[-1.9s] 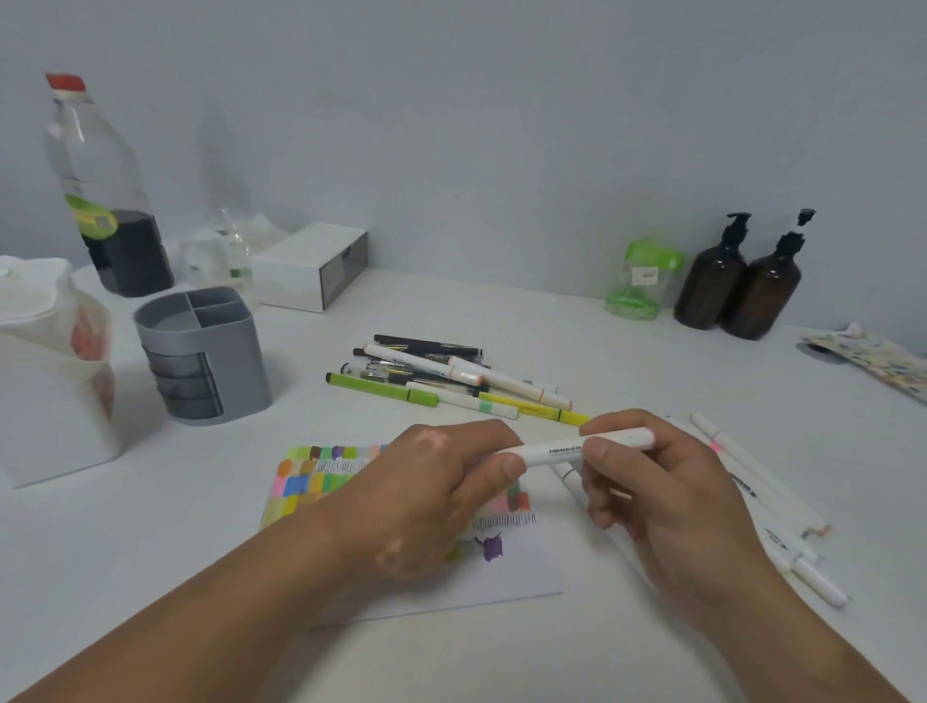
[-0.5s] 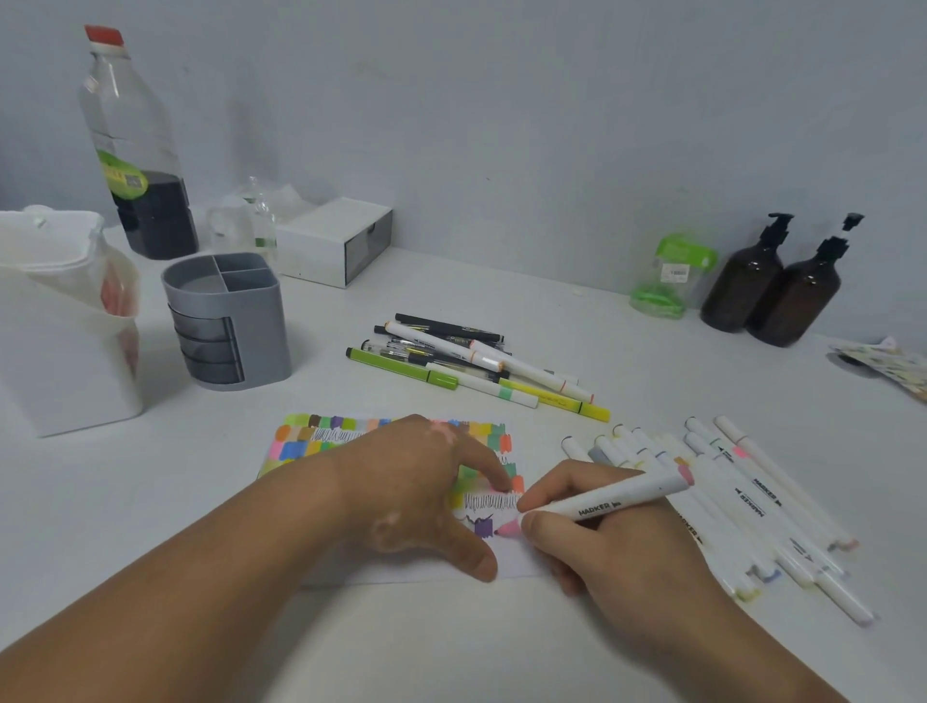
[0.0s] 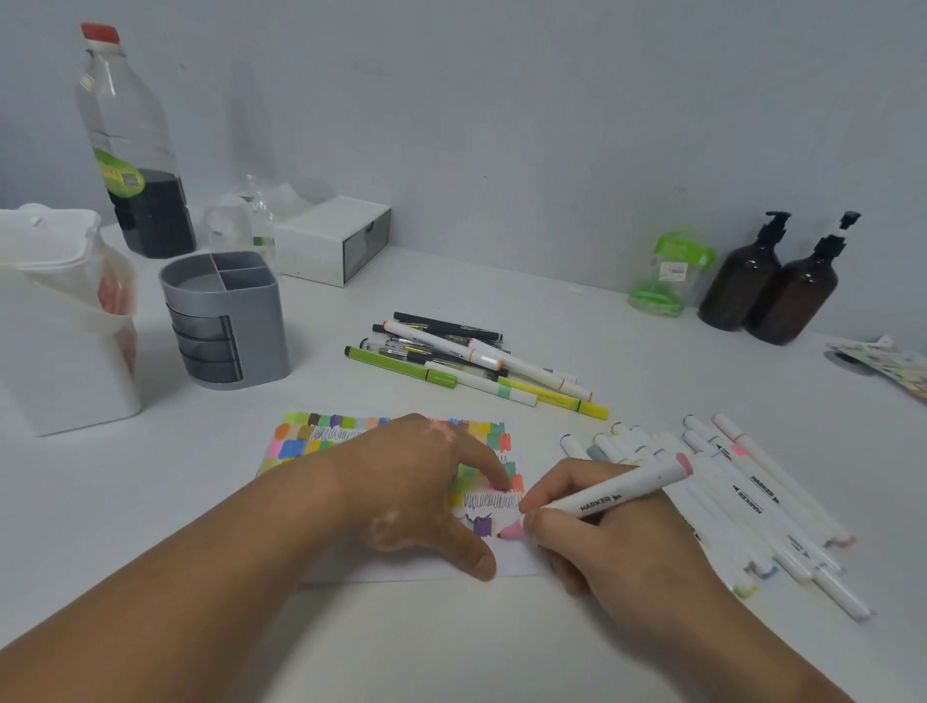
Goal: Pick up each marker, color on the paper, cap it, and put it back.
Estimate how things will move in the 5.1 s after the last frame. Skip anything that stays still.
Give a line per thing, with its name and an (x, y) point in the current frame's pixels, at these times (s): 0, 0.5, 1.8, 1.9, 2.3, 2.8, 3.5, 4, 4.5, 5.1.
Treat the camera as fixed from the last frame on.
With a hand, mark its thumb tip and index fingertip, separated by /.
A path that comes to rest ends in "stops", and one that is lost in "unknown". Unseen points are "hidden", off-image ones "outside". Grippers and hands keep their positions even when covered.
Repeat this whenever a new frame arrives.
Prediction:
white marker with pink tip: (598, 497) (600, 494) (597, 497) (595, 497) (687, 451) (695, 434) (640, 445) (623, 431) (576, 479) (597, 495)
left hand: (509, 567)/(522, 471) (510, 566)/(523, 471) (510, 568)/(523, 469) (510, 567)/(523, 469) (519, 496)/(507, 431) (493, 430)/(494, 424) (536, 450)/(551, 430) (519, 420)/(541, 407) (487, 429)/(506, 392) (481, 382)/(497, 385)
right hand: (517, 520)/(527, 523) (520, 517)/(530, 525) (521, 523)/(523, 526) (515, 517)/(520, 516) (601, 454)/(597, 454) (629, 436)/(640, 441) (587, 452)/(602, 451) (632, 414)/(602, 422) (573, 496)/(570, 483) (596, 491)/(616, 489)

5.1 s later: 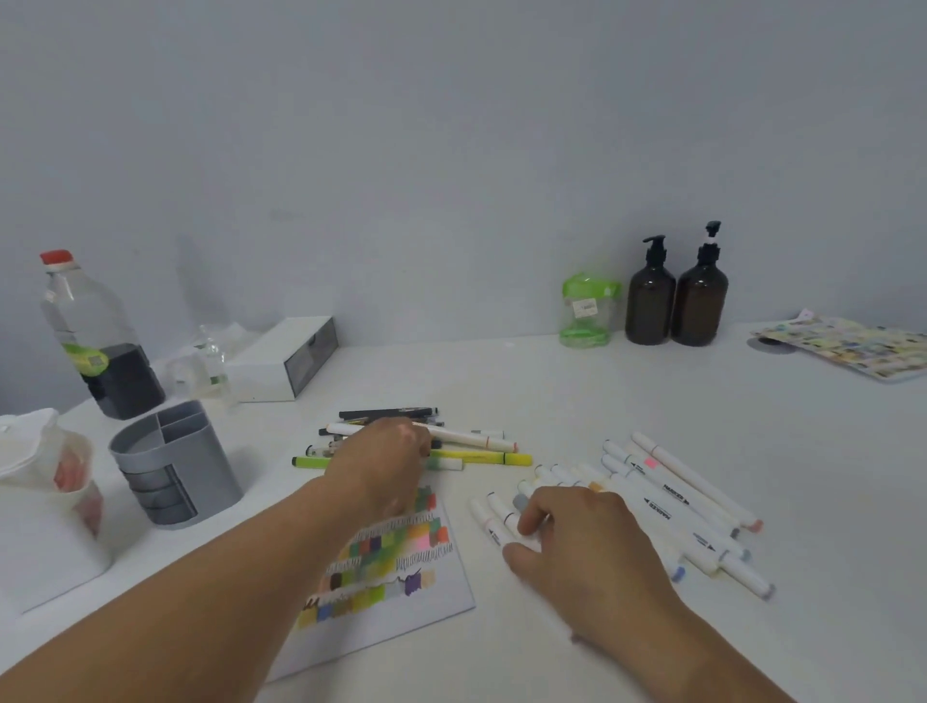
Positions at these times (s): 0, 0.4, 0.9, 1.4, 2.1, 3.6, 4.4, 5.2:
white marker with mint green band: (429, 462) (430, 415) (369, 480) (426, 496) (467, 503) (455, 533) (481, 484) (452, 480)
paper with colorful swatches: (362, 568) (362, 568) (362, 568) (362, 568) (315, 580) (293, 585) (308, 587) (308, 587)
left hand: (410, 460)/(425, 459) (423, 412)/(431, 412) (353, 484)/(347, 472) (384, 514)/(401, 524) (401, 610)/(400, 526) (391, 618)/(400, 531) (311, 479)/(330, 478) (354, 504)/(368, 527)
right hand: (502, 539)/(520, 533) (493, 534)/(510, 529) (384, 510)/(389, 479) (407, 506)/(402, 495) (420, 529)/(409, 538) (409, 570)/(405, 567) (429, 501)/(437, 505) (424, 489)/(424, 487)

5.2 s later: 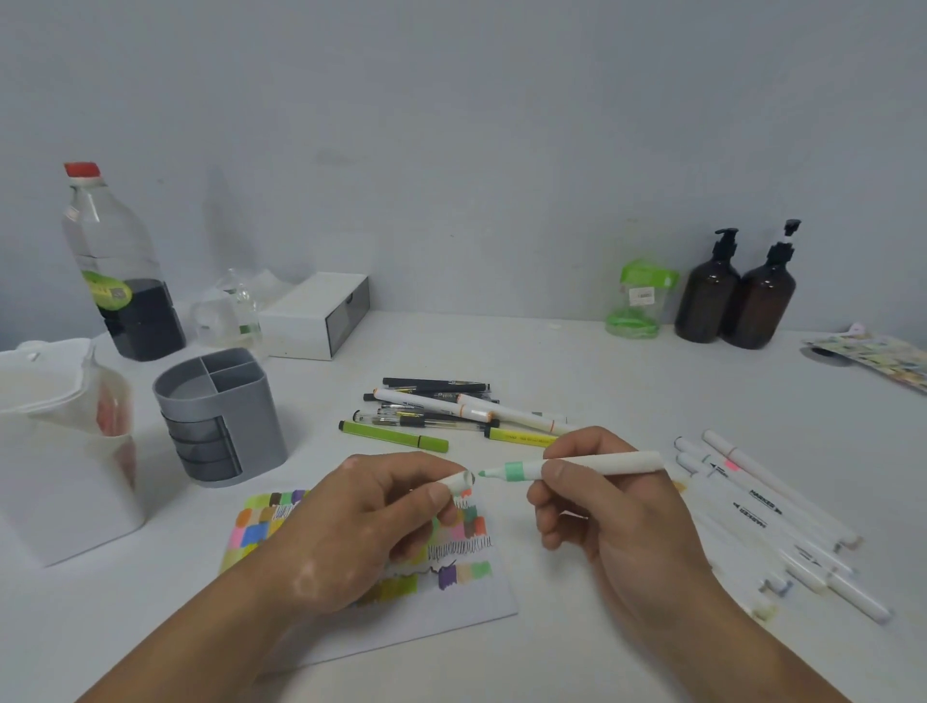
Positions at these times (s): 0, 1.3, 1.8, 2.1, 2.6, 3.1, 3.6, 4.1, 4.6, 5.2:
white marker with mint green band: (574, 467) (500, 502) (544, 538) (561, 536) (559, 562) stops
lime green marker: (394, 435) (394, 435) (394, 435) (425, 441) (472, 382) (473, 479) (485, 505) (492, 516) (479, 555) (251, 601)
paper with colorful swatches: (369, 565) (369, 565) (369, 565) (369, 565) (369, 565) (369, 565) (369, 565) (369, 565) (386, 548) (340, 552)
left hand: (448, 481)/(464, 508) (433, 469)/(453, 470) (437, 479)/(443, 481) (404, 426)/(422, 419) (453, 376)/(455, 378) (416, 450)/(420, 439) (456, 509)/(461, 531) (474, 546)/(468, 520) (336, 575)/(356, 519) (298, 602)/(321, 534)
right hand: (542, 474)/(542, 472) (523, 513)/(529, 505) (531, 536)/(546, 533) (550, 526)/(554, 514) (549, 506)/(550, 489) (501, 514)/(520, 499) (478, 516)/(474, 492) (480, 512)/(481, 514) (465, 545)/(460, 553) (288, 605)/(288, 614)

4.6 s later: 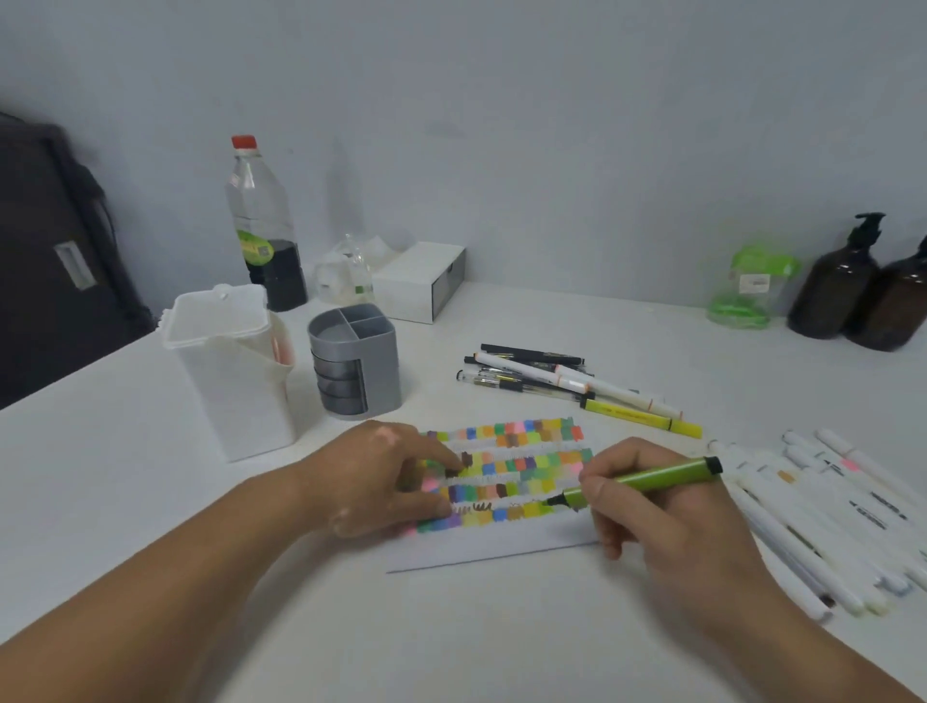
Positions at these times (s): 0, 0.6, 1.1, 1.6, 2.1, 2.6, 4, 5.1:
lime green marker: (634, 483) (429, 495) (420, 510) (429, 507) (435, 501) (450, 496) (502, 432) (496, 495)
paper with colorful swatches: (501, 487) (474, 477) stops
left hand: (455, 503)/(468, 461) (425, 519)/(440, 469) (424, 520)/(438, 471) (423, 518)/(438, 469) (423, 518)/(439, 470) (423, 515)/(435, 468) (453, 465)/(459, 447) (472, 483)/(479, 445)
right hand: (588, 489)/(582, 495) (428, 515)/(428, 522) (425, 533)/(418, 532) (428, 527)/(427, 536) (436, 518)/(432, 528) (446, 514)/(446, 528) (497, 448)/(487, 438) (493, 502)/(503, 503)

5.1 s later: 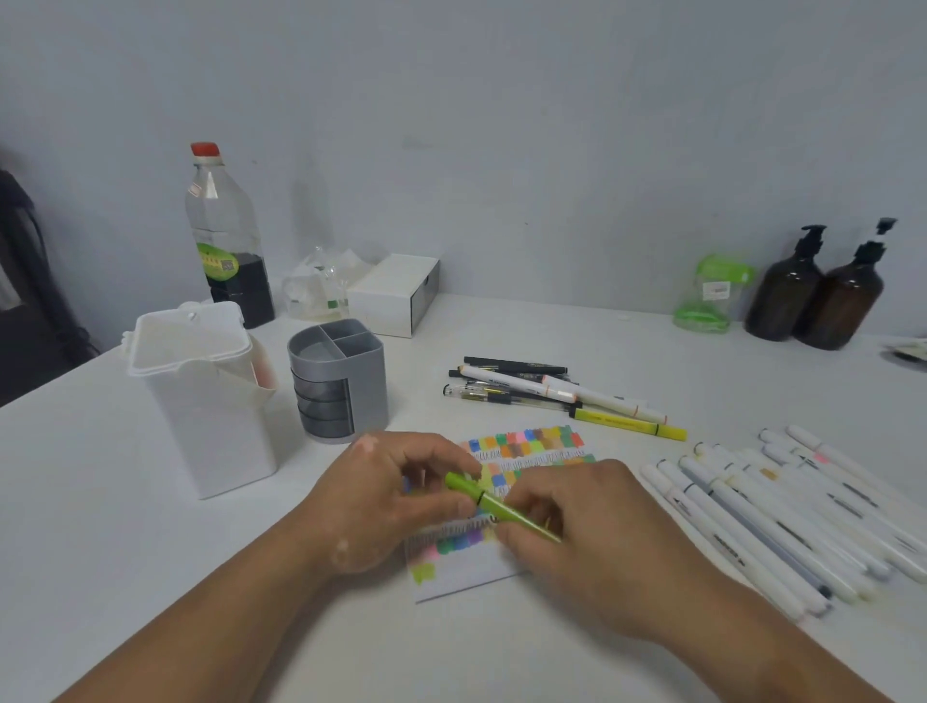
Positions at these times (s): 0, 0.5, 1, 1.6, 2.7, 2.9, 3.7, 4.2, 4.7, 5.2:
lime green marker: (521, 519) (656, 549) stops
white marker with orange tip: (605, 400) (605, 400) (578, 396) (533, 390) (566, 448) (512, 484) (485, 511) (482, 510) (485, 504) (538, 456)
left hand: (476, 504)/(480, 463) (457, 490)/(454, 480) (452, 475)/(452, 474) (457, 459)/(457, 443) (416, 480)/(413, 461) (424, 529)/(422, 494) (428, 532)/(429, 504) (428, 532)/(430, 501) (429, 533)/(429, 502) (415, 465)/(414, 434)
right hand: (501, 522)/(509, 522) (628, 446)/(636, 451) (543, 388)/(533, 386) (494, 425)/(497, 413) (516, 456)/(497, 462) (454, 527)/(451, 520) (436, 550)/(431, 545) (442, 548)/(437, 546) (446, 539)/(442, 537) (487, 480)/(490, 473)

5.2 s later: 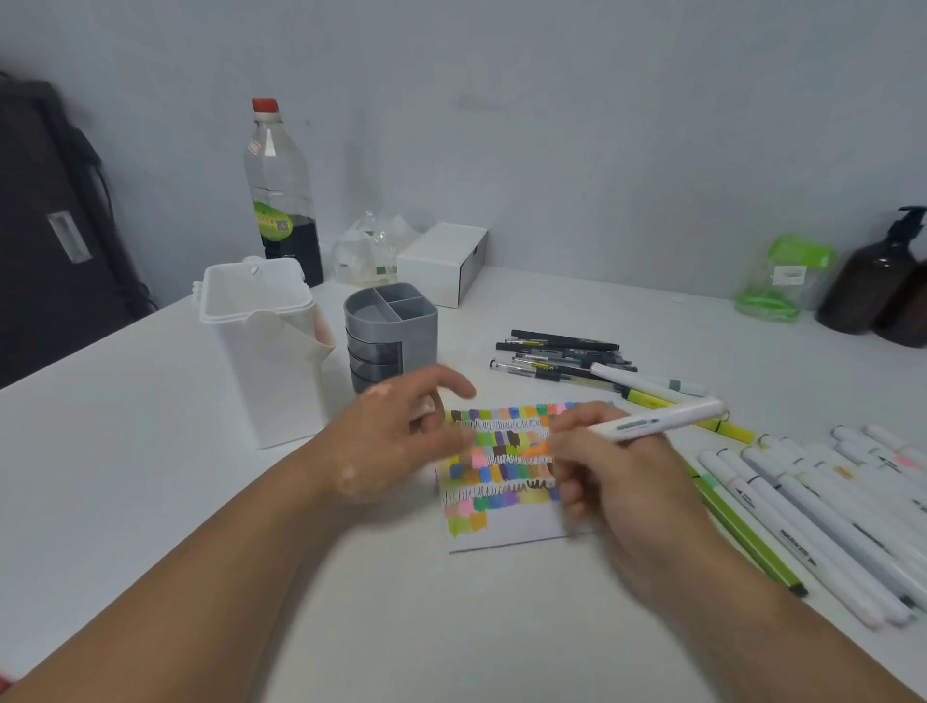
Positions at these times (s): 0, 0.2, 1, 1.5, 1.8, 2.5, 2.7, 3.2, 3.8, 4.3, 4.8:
white marker with orange tip: (629, 428) (683, 400) (638, 406) (631, 399) (592, 391) (717, 477) (732, 497) (726, 515) (726, 515) hidden hidden
white marker with red band: (656, 390) (656, 390) (656, 390) (656, 390) (656, 390) (656, 390) (656, 390) (652, 386) (545, 418) (553, 433) (565, 429)
left hand: (470, 433)/(470, 403) (435, 413)/(458, 390) (505, 442)/(521, 428) (510, 444)/(523, 426) (488, 422)/(500, 404) (495, 479)/(509, 452) (475, 473)/(487, 450) (472, 454)/(483, 439) (464, 423)/(470, 369) (511, 433)/(521, 446) (520, 435)/(535, 449)
right hand: (547, 454)/(551, 447) (578, 419)/(584, 421) (560, 422)/(551, 420) (553, 412)/(543, 419) (580, 397)/(576, 399) (652, 464)/(665, 468) (668, 476)/(687, 474) (685, 403)/(667, 395) (557, 442)/(548, 424) (560, 431)/(552, 426) (527, 439)/(525, 433)

